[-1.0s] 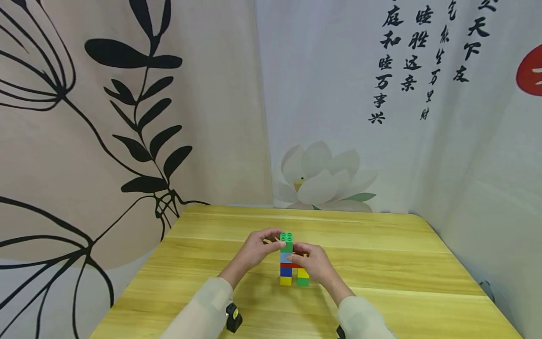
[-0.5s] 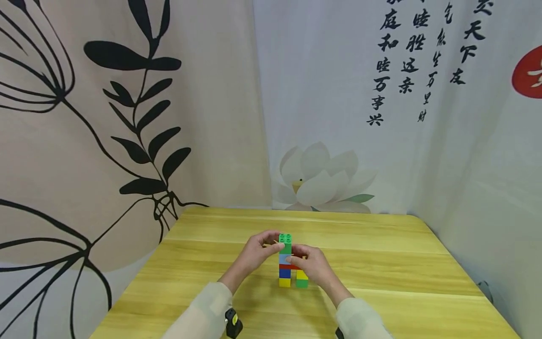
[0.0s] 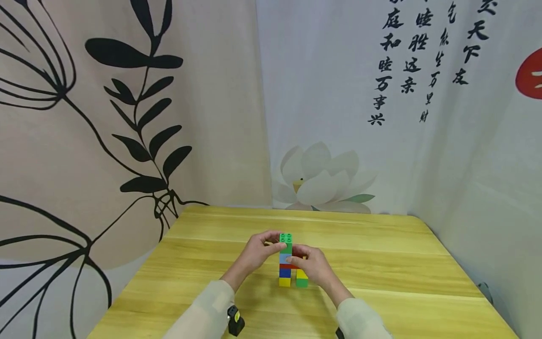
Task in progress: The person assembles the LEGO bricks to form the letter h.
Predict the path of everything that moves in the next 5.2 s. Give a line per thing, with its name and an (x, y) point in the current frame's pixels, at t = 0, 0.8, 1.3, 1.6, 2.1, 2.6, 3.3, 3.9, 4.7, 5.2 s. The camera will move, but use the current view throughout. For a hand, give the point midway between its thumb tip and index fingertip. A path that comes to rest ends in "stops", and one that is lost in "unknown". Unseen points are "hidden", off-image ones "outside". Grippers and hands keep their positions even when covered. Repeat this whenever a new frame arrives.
right hand: (282, 251) (282, 251) (281, 252) (281, 252) (281, 252) (286, 253) (297, 259) stops

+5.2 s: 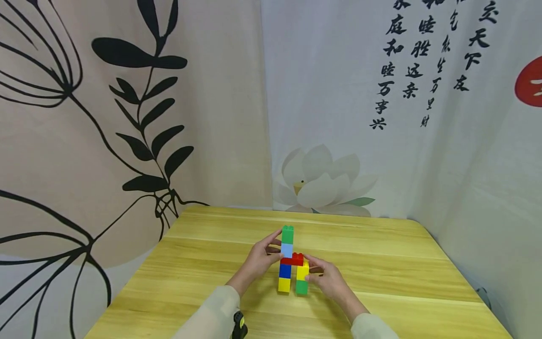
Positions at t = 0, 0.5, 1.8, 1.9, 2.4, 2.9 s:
left hand: (278, 240) (277, 244) (277, 253) (277, 253) (278, 256) (278, 259)

